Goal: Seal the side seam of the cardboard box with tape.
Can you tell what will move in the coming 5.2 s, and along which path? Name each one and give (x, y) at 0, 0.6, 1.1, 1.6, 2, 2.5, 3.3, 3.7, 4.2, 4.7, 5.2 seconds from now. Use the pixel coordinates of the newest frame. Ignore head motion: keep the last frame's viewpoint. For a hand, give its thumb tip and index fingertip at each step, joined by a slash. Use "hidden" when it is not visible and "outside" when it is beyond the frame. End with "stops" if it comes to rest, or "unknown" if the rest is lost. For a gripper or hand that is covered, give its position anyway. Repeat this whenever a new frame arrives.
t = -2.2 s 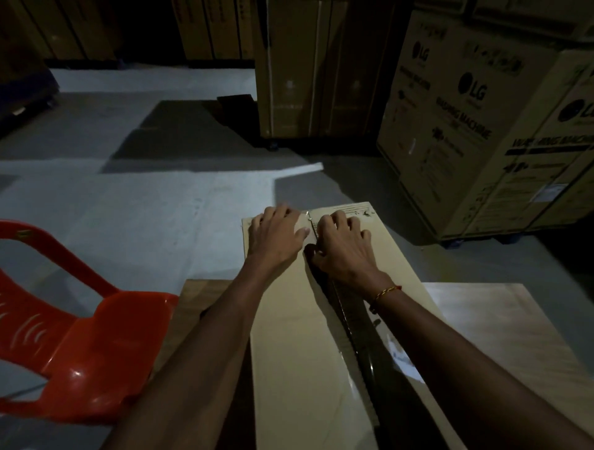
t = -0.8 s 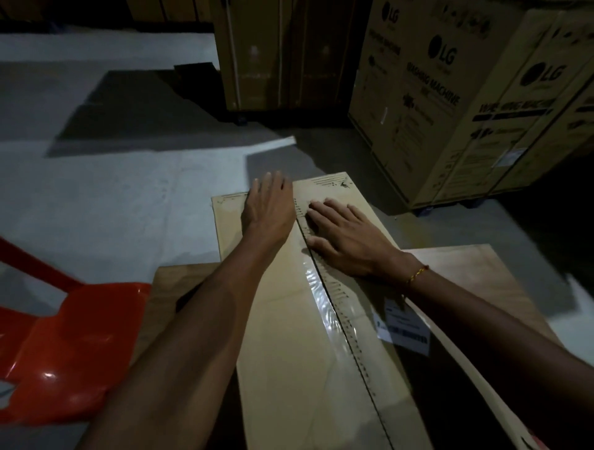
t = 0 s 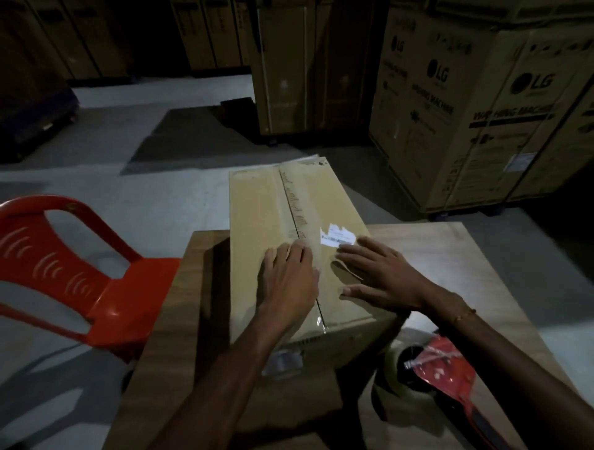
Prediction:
cardboard box with white label: (297, 251) (302, 250) (312, 244) (315, 243) (314, 241) (307, 242) stops
red tape dispenser with tape roll: (432, 373) (432, 373) (432, 373) (432, 373) (432, 373) (432, 373) (435, 359) (462, 292) (394, 220) (378, 234) (371, 250)
left hand: (318, 264)/(310, 243) (297, 303)/(291, 277) (236, 280)/(197, 270) (232, 257)/(202, 241) (241, 270)/(221, 247) (376, 324)/(371, 300) (390, 324)/(369, 300) (377, 301)/(371, 288) (343, 243)/(377, 288) (331, 239)/(341, 236) (317, 234)/(319, 218)
right hand: (346, 286)/(336, 254) (325, 319)/(326, 281) (269, 333)/(300, 287) (255, 331)/(272, 282) (262, 315)/(274, 282) (403, 399)/(416, 376) (451, 390)/(475, 352) (454, 330)/(469, 313) (388, 257)/(419, 226) (356, 276)/(399, 240) (346, 296)/(389, 258)

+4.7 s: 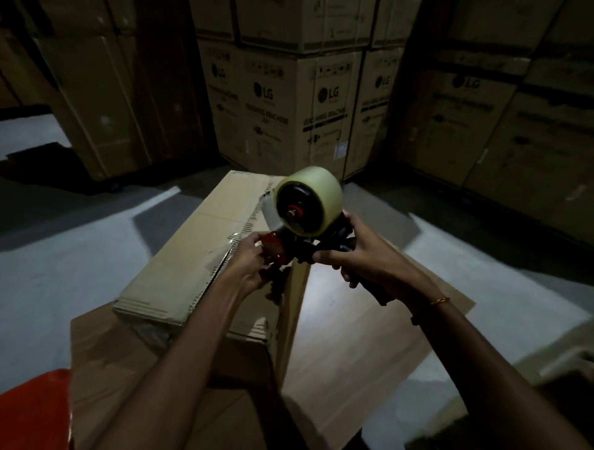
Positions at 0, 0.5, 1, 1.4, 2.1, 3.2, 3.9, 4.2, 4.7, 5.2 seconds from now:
cardboard box with white label: (227, 264) (227, 264) (227, 264) (227, 264) (227, 264) (238, 260) (235, 262) (231, 264) (237, 264) (240, 262)
red tape dispenser with tape roll: (311, 221) (310, 236) (291, 253) (239, 264) (189, 286) (188, 288) (175, 288) (168, 291) (181, 290) (236, 297)
left hand: (269, 244)/(277, 237) (252, 246)/(247, 232) (222, 248)/(222, 250) (153, 261)/(158, 263) (108, 300)/(115, 301) (117, 303)/(122, 305) (144, 305)/(124, 297) (131, 308)/(135, 299) (143, 311)/(141, 302) (154, 300)/(121, 291)
right hand: (317, 257)/(330, 218) (314, 278)/(328, 234) (305, 294)/(310, 246) (253, 310)/(255, 261) (199, 333)/(206, 291) (198, 333)/(203, 290) (192, 331)/(204, 284) (192, 329)/(202, 282) (201, 333)/(212, 284) (263, 339)/(263, 287)

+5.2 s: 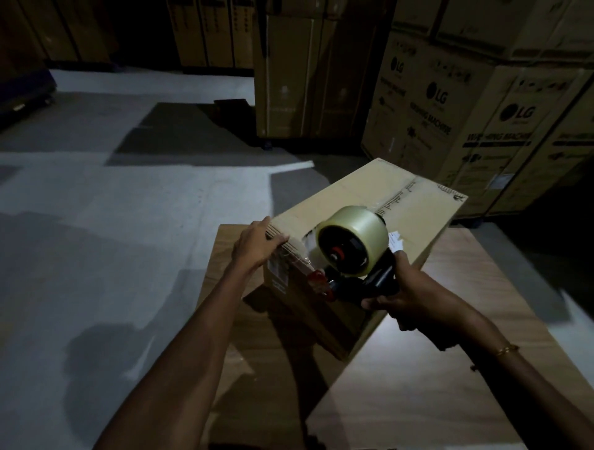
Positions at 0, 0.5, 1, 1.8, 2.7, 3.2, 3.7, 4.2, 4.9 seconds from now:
red tape dispenser with tape roll: (353, 260) (352, 259) (349, 257) (392, 274) (385, 282) (426, 309) (398, 295) stops
left hand: (287, 233)/(267, 216) (305, 269)/(290, 226) (306, 269)/(289, 225) (288, 241)/(281, 228) (327, 286)/(324, 281) (331, 275)/(324, 281) (321, 263)/(303, 271) (409, 225)/(357, 221) (429, 247)/(389, 221)
right hand: (364, 303)/(381, 262) (367, 302)/(379, 262) (362, 300)/(379, 264) (402, 327)/(410, 277) (402, 334)/(413, 290) (443, 366)/(452, 316) (413, 348)/(426, 304) (419, 342)/(424, 296) (418, 344)/(422, 300)

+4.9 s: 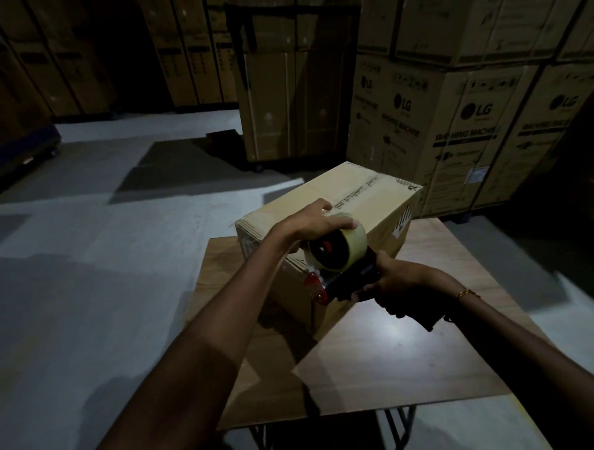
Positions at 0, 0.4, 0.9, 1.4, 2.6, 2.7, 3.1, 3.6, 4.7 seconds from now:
red tape dispenser with tape roll: (338, 262) (332, 263) (334, 257) (319, 261) (339, 278) (349, 286) (374, 305) (399, 301) (399, 301)
left hand: (354, 218)/(331, 205) (336, 223)/(320, 214) (359, 223)/(337, 218) (324, 229)/(318, 220) (346, 258)/(336, 245) (351, 271)/(342, 253) (364, 318)/(363, 276) (394, 326)/(393, 279) (314, 303)/(322, 312)
right hand: (355, 297)/(362, 266) (359, 281)/(367, 272) (358, 288)/(360, 277) (340, 294)/(353, 266) (356, 315)/(363, 275) (366, 325)/(370, 283) (394, 340)/(392, 295) (419, 333)/(410, 295) (324, 270)/(321, 265)

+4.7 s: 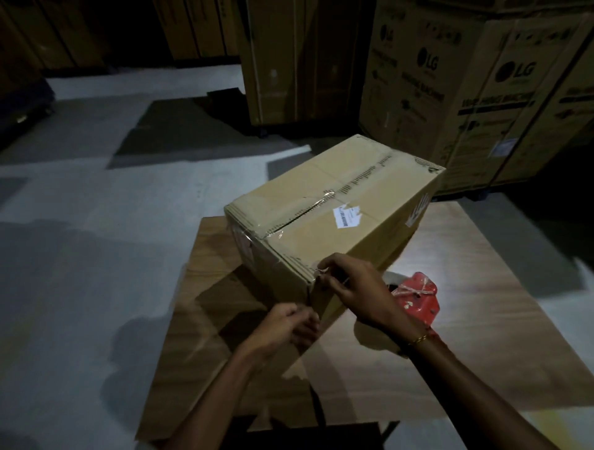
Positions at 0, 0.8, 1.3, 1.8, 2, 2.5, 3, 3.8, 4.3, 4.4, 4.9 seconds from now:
left hand: (309, 309)/(318, 321) (296, 286)/(297, 292) (280, 284)/(280, 286) (289, 280)/(290, 281) (278, 279)/(286, 289) (246, 228)/(241, 210) (244, 224)/(242, 208) (264, 234)/(241, 209) (267, 236)/(241, 208) (270, 237)/(241, 208) (305, 262)/(277, 228)
right hand: (321, 276)/(318, 269) (305, 295)/(299, 283) (298, 289)/(295, 272) (295, 265)/(300, 251) (295, 267)/(297, 250) (280, 272)/(274, 248) (280, 254)/(282, 231) (308, 285)/(318, 261) (304, 279)/(317, 260) (302, 280)/(317, 263) (305, 271)/(314, 261)

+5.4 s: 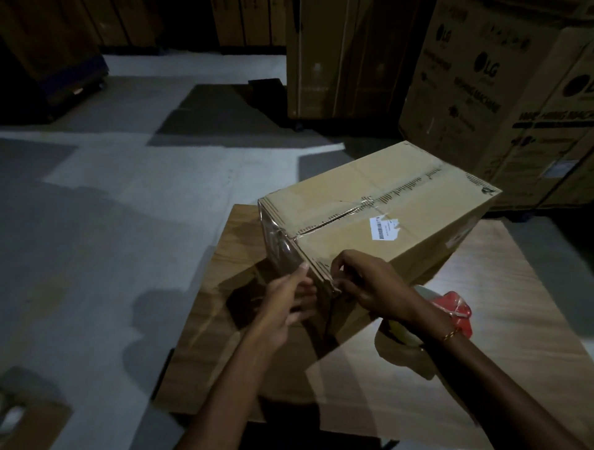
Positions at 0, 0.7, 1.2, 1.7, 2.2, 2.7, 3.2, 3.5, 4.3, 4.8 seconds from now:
cardboard box with white label: (368, 221) (368, 221) (368, 221) (368, 221) (368, 221) (368, 221) (369, 222) (369, 222) (358, 226) (327, 232)
left hand: (309, 268)/(314, 283) (314, 296)/(312, 308) (276, 227)/(283, 234) (277, 234)/(275, 234) (278, 230)/(277, 234) (304, 241)/(282, 233) (284, 204)/(256, 199) (278, 202)/(272, 203) (269, 213)/(268, 214) (233, 215)/(221, 211)
right hand: (337, 281)/(334, 275) (327, 304)/(332, 282) (304, 267)/(321, 266) (303, 267)/(319, 267) (292, 253)/(313, 249) (311, 246)/(324, 257) (300, 260)/(323, 263) (299, 262)/(321, 260) (326, 256)/(335, 250) (268, 277)/(273, 254)

